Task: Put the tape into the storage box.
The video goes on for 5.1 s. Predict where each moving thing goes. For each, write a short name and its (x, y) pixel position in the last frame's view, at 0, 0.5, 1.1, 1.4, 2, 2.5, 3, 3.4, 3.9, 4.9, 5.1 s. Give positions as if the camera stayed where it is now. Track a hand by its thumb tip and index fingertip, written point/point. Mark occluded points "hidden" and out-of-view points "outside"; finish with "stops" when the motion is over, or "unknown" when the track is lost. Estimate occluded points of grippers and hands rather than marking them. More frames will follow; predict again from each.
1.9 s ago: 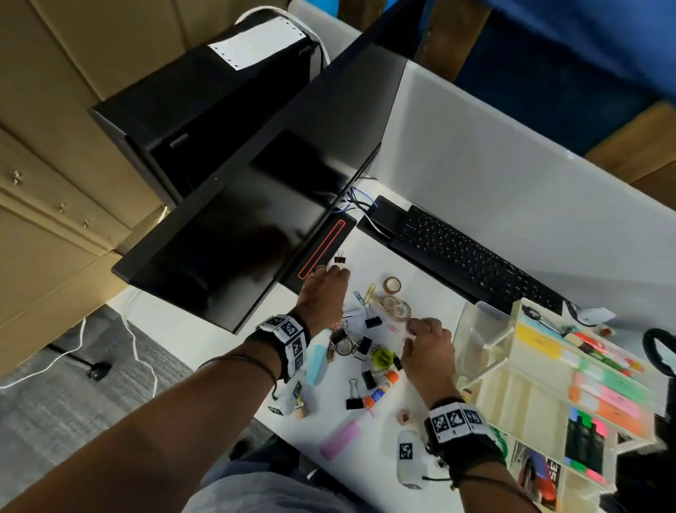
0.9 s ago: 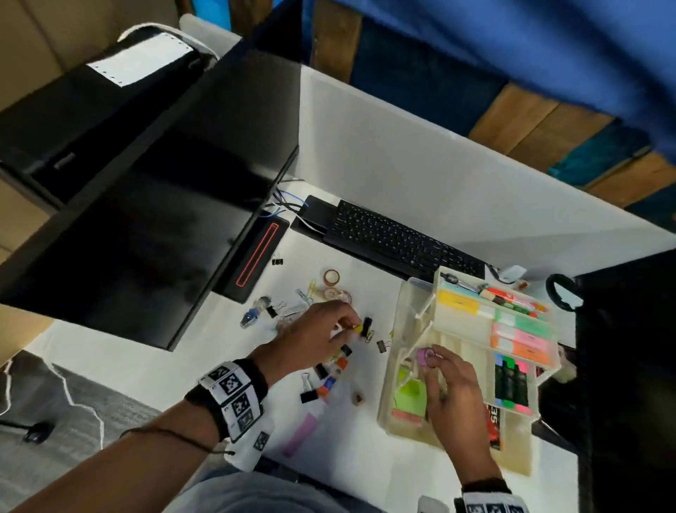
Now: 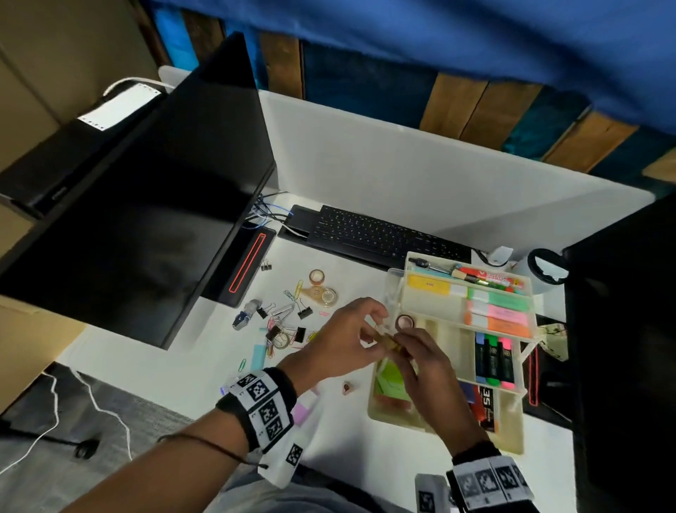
yellow tape roll: (388, 342) (400, 342) (401, 338) (402, 336) stops
beige tape roll: (317, 276) (317, 276) (316, 274) (311, 268) (248, 326) (242, 375) (325, 344) (404, 352) (402, 350) (408, 355) (404, 350)
left hand: (388, 347)/(387, 320) (288, 291)/(311, 282) (284, 293)/(308, 287) (286, 291)/(309, 279) (242, 343)/(232, 337) (245, 383)/(235, 376) (249, 356)/(250, 338) (293, 372)/(298, 355) (269, 364)/(274, 350) (264, 331)/(268, 322) (269, 325)/(272, 315)
right hand: (396, 353)/(391, 338) (404, 353)/(402, 342) (407, 341)/(406, 342) (404, 329)/(407, 341) (284, 366)/(280, 362) (231, 379)/(229, 363) (322, 354)/(320, 345) (399, 368)/(399, 357) (403, 358)/(397, 357) (415, 354)/(404, 345) (408, 349)/(402, 340)

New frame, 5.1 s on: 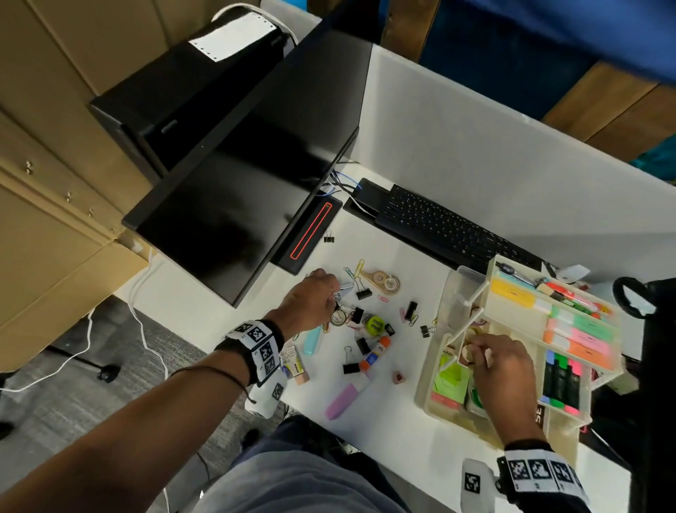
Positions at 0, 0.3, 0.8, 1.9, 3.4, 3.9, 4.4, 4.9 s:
beige correction tape dispenser: (384, 281) (384, 281) (384, 281) (384, 281) (379, 284) (401, 294) (391, 315) (483, 383)
small blue staple box: (292, 362) (292, 362) (292, 362) (292, 362) (292, 362) (292, 362) (298, 358) (403, 346)
left hand: (331, 300)/(335, 290) (351, 290)/(343, 278) (406, 322)/(394, 322) (442, 424)/(449, 417) (289, 343)/(300, 320) (310, 356)/(305, 317) (294, 375)/(302, 344) (397, 370)/(411, 350)
right hand: (478, 354)/(473, 344) (472, 352)/(471, 349) (425, 379)/(436, 361) (530, 450)/(532, 464) (381, 305)/(389, 291) (392, 301)/(409, 287) (384, 324)/(396, 311) (486, 411)/(498, 383)

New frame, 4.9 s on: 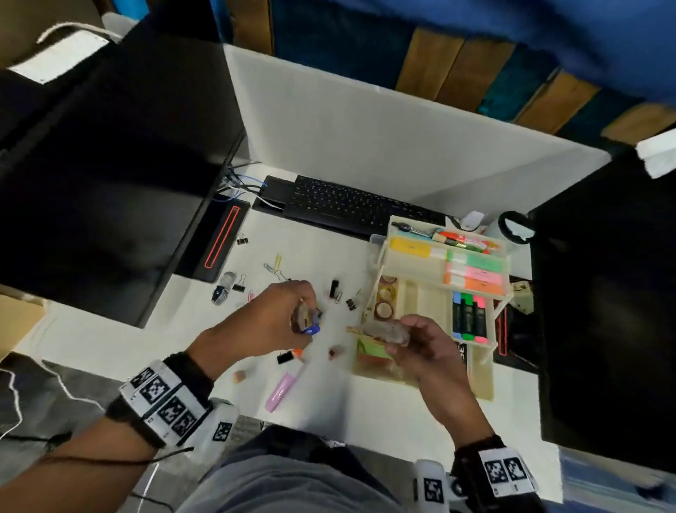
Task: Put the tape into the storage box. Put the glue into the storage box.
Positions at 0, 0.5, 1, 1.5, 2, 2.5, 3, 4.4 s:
beige correction tape dispenser: (384, 332) (484, 378) (477, 390) (461, 367) (450, 359) (444, 358) hidden (427, 345)
small blue staple box: (307, 319) (436, 317) (435, 296) (427, 294) stops
left hand: (306, 343)/(310, 320) (435, 325)/(442, 318) (418, 300)/(424, 301) (442, 380)/(440, 379) (434, 367)/(431, 360) (411, 373)/(411, 356) (416, 380)/(414, 352) (359, 366)/(365, 354)
right hand: (387, 356)/(398, 329) (491, 404)/(499, 379) (478, 409)/(494, 400) (464, 382)/(472, 369) (461, 347)/(463, 347) (450, 351)/(458, 346) (429, 347)/(428, 344) (368, 341)/(360, 333)

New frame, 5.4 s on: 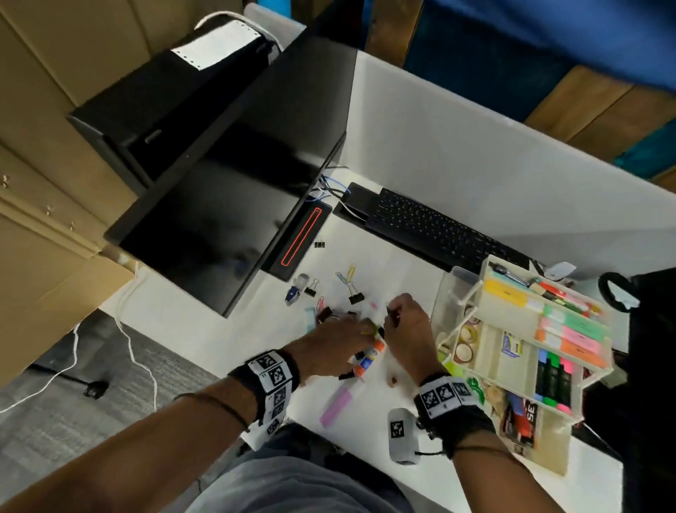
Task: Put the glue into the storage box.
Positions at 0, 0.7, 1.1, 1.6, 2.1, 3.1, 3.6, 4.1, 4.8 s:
orange glue stick: (369, 359) (394, 359) (430, 361) (448, 395) (446, 408) hidden hidden hidden hidden
black binder clip: (392, 314) (511, 429) (485, 416) hidden hidden hidden hidden hidden hidden
small black binder clip: (420, 333) (420, 333) (420, 333) (420, 333) (420, 333) hidden hidden (449, 392) (488, 430)
black binder clip: (356, 297) (356, 297) (356, 297) (356, 297) (356, 297) hidden hidden (377, 305) (497, 424)
left hand: (349, 371)/(369, 349) (410, 377)/(398, 357) (434, 373)/(427, 375) (458, 405)/(460, 393) (439, 410)/(434, 405) (343, 310)/(370, 298) (336, 304)/(351, 304) (380, 310)/(390, 301) (496, 432)/(505, 427)
right hand: (395, 323)/(391, 312) (519, 442)/(505, 424) (495, 430)/(485, 418) (453, 412)/(436, 405) (491, 424)/(479, 420) (407, 326)/(406, 324) (404, 326)/(398, 316) (439, 392)/(442, 398) (486, 432)/(475, 426)

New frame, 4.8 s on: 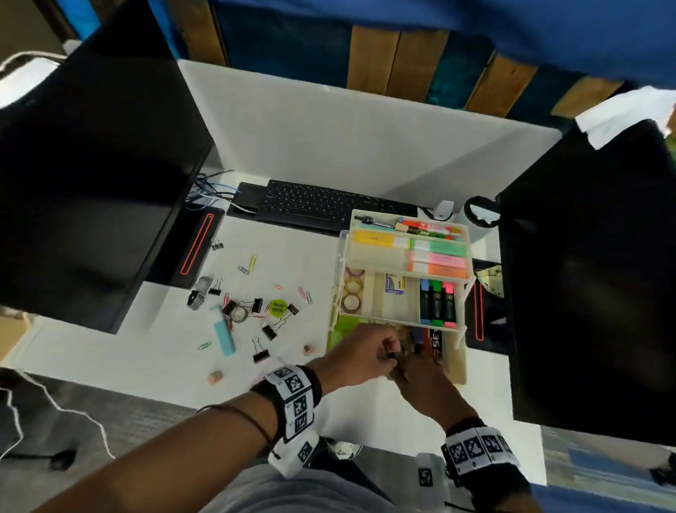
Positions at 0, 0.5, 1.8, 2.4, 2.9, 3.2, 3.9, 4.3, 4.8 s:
round lime-green sharpener: (277, 308) (277, 308) (271, 308) (365, 295) (410, 287) (408, 287) (401, 303) (391, 298) (393, 300)
blue-grey correction tape dispenser: (199, 293) (199, 293) hidden (207, 273) (289, 286) (330, 301) (378, 303) (362, 302) (416, 312)
left hand: (388, 362)/(393, 355) (373, 366)/(372, 363) (191, 297)/(204, 281) (200, 282)/(195, 277) (286, 283)/(296, 288) (330, 308)/(329, 309) (397, 320)/(386, 310) (369, 306)/(366, 298) (426, 316)/(426, 303)
right hand: (390, 367)/(387, 366) (390, 373)/(381, 371) (270, 314)/(269, 305) (357, 307)/(360, 286) (413, 306)/(413, 300) (410, 299)/(412, 296) (405, 313)/(405, 309) (399, 310)/(391, 307) (410, 326)/(410, 295)

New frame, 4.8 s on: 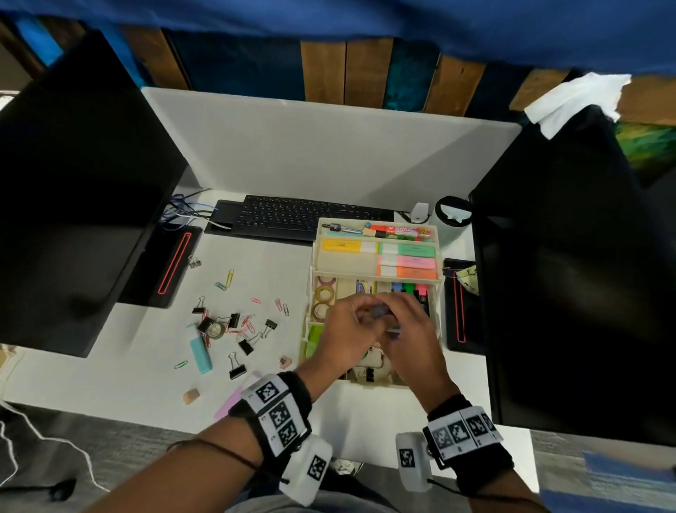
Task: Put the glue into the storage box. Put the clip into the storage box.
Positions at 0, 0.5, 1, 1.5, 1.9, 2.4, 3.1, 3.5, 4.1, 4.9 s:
blue-grey correction tape dispenser: (382, 316) (385, 302) (382, 301) (382, 295) stops
grey-green tape roll: (214, 329) (214, 329) (214, 329) (214, 329) (214, 329) (214, 332) (223, 317) (227, 321) (329, 303) (319, 308)
light blue highlighter: (201, 353) (201, 353) (201, 353) (201, 352) (202, 352) (195, 349) (190, 334) (198, 319) (233, 289) (345, 252)
left hand: (390, 320)/(390, 306) (371, 328)/(370, 304) (357, 343)/(363, 317) (209, 331)/(211, 331) (207, 341)/(184, 338) (196, 337)/(181, 345) (201, 332)/(189, 334) (197, 325)/(194, 330) (233, 294)/(233, 298) (341, 258)/(341, 250)
right hand: (378, 331)/(374, 299) (384, 311)/(382, 291) (382, 315)/(385, 298) (297, 317)/(291, 317) (223, 342)/(218, 331) (217, 342)/(213, 335) (225, 330)/(223, 315) (229, 334)/(228, 322) (332, 320)/(327, 309) (358, 326)/(353, 312)

